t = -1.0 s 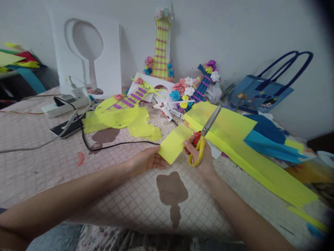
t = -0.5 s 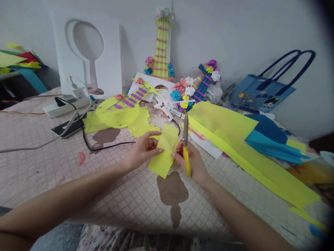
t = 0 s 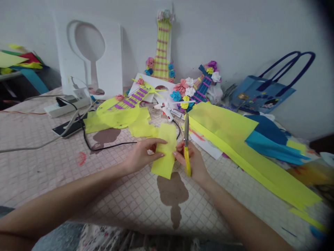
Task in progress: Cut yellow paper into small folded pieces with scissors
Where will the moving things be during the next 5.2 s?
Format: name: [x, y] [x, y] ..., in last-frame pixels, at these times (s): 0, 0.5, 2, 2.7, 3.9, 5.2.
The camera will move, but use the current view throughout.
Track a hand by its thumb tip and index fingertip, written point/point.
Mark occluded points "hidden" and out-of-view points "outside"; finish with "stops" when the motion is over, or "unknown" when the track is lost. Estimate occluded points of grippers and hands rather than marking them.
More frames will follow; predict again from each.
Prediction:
scissors with red and yellow handles: [186, 146] [190, 144] [189, 139] [194, 141] stops
small folded yellow paper strip: [165, 151] [164, 155] [163, 158] [164, 158] [159, 153] [170, 153]
left hand: [164, 154]/[165, 142] [162, 150]/[162, 150] [165, 153]/[165, 153] [166, 152]/[166, 152] [150, 134]/[168, 145] [166, 153]/[172, 158]
right hand: [174, 153]/[179, 149] [177, 149]/[182, 148] [192, 145]/[194, 138] [185, 145]/[182, 141] [170, 160]/[168, 150] [190, 139]/[188, 141]

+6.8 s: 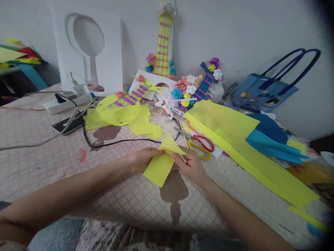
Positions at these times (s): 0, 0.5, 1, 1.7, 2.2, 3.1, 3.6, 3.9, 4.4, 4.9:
left hand: [167, 153]/[169, 156] [166, 151]/[169, 155] [163, 151]/[168, 157] [165, 148]/[170, 149] [166, 153]/[166, 151] [163, 147]/[162, 146] [165, 150]/[163, 145] [164, 149]/[164, 145] [165, 148]/[162, 150] [167, 152]/[165, 151]

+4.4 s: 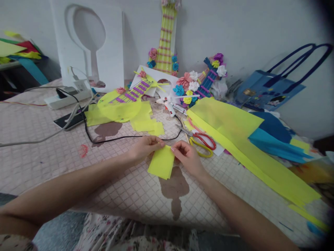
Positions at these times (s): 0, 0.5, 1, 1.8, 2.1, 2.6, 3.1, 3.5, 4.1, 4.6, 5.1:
small folded yellow paper strip: [162, 162] [162, 160] [164, 154] [168, 158] [164, 153] [166, 151] [166, 151] [166, 152] [166, 152] [166, 151] [169, 149]
left hand: [167, 145]/[163, 146] [169, 148]/[166, 148] [168, 147]/[167, 147] [170, 158]/[172, 159] [171, 158]/[176, 156] [167, 144]/[168, 147] [167, 144]/[168, 147] [164, 141]/[169, 145] [163, 138]/[170, 144] [164, 139]/[167, 142] [166, 145]/[161, 143]
right hand: [172, 148]/[174, 152] [172, 149]/[174, 152] [174, 146]/[177, 152] [175, 157]/[169, 142] [175, 148]/[176, 147] [178, 144]/[181, 140] [176, 146]/[178, 144] [176, 146]/[178, 147] [176, 145]/[178, 146] [176, 145]/[179, 145] [178, 145]/[181, 143]

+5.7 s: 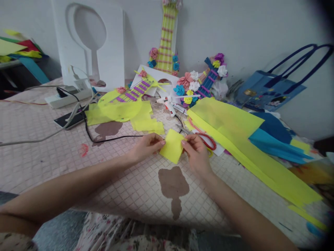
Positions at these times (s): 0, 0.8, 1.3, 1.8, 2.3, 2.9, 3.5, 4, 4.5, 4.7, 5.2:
small folded yellow paper strip: [172, 146] [176, 145] [175, 144] [167, 136] [168, 140] [169, 149] [170, 149] [169, 150] [170, 149] stops
left hand: [168, 143]/[163, 145] [170, 152]/[166, 150] [170, 149]/[167, 147] [166, 144]/[164, 142] [169, 150]/[165, 142] [166, 143]/[162, 143] [166, 144]/[161, 136] [164, 143]/[167, 140] [166, 146]/[167, 141] stops
right hand: [183, 141]/[186, 140] [186, 139]/[190, 138] [186, 139]/[189, 139] [185, 140]/[179, 146] [172, 150]/[174, 152] [178, 146]/[181, 142] [181, 145]/[186, 139] [179, 146]/[179, 142] [179, 147]/[180, 142] [179, 146]/[180, 141] [180, 146]/[179, 146]

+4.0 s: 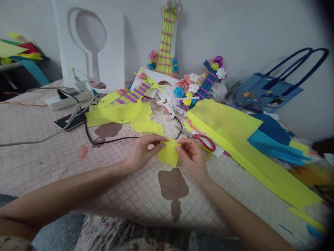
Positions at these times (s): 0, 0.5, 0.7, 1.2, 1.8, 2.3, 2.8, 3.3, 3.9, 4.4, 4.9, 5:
small folded yellow paper strip: [169, 152] [170, 151] [170, 151] [169, 149] [168, 156] [165, 160] [167, 158] [166, 157] [166, 156] [164, 161] [167, 154] [166, 153]
left hand: [163, 145]/[166, 142] [166, 147]/[167, 142] [166, 147]/[167, 142] [166, 147]/[168, 144] [169, 153]/[169, 145] [168, 151]/[168, 150] [166, 143]/[165, 147] [169, 148]/[167, 149] [166, 145]/[165, 147] [168, 149]/[167, 151] stops
right hand: [179, 148]/[179, 144] [178, 148]/[179, 143] [179, 148]/[180, 143] [180, 147]/[179, 147] [178, 150]/[178, 151] [176, 153]/[176, 153] [178, 149]/[180, 149] [174, 152]/[174, 149] [179, 147]/[176, 146] [173, 152]/[173, 153] [178, 146]/[178, 146] [178, 146]/[178, 149]

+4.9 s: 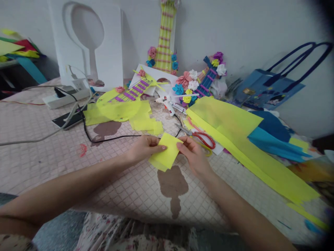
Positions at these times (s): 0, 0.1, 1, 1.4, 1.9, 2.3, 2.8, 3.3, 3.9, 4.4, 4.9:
small folded yellow paper strip: [166, 152] [166, 151] [169, 141] [166, 141] [168, 139] [169, 139] [169, 146] [167, 160] [165, 160] stops
left hand: [168, 148]/[166, 151] [168, 148]/[166, 150] [166, 142]/[165, 145] [164, 140]/[161, 133] [166, 149]/[165, 142] [166, 147]/[164, 142] [165, 145]/[163, 145] [170, 152]/[169, 147] [169, 150]/[166, 151] [167, 145]/[164, 148] [166, 145]/[168, 148]
right hand: [178, 144]/[177, 144] [177, 144]/[177, 147] [175, 145]/[181, 130] [174, 148]/[174, 142] [174, 148]/[176, 140] [176, 147]/[176, 142] [177, 146]/[177, 147] [174, 148]/[175, 149] [170, 151]/[171, 150] [174, 147]/[173, 149] [173, 148]/[173, 152]

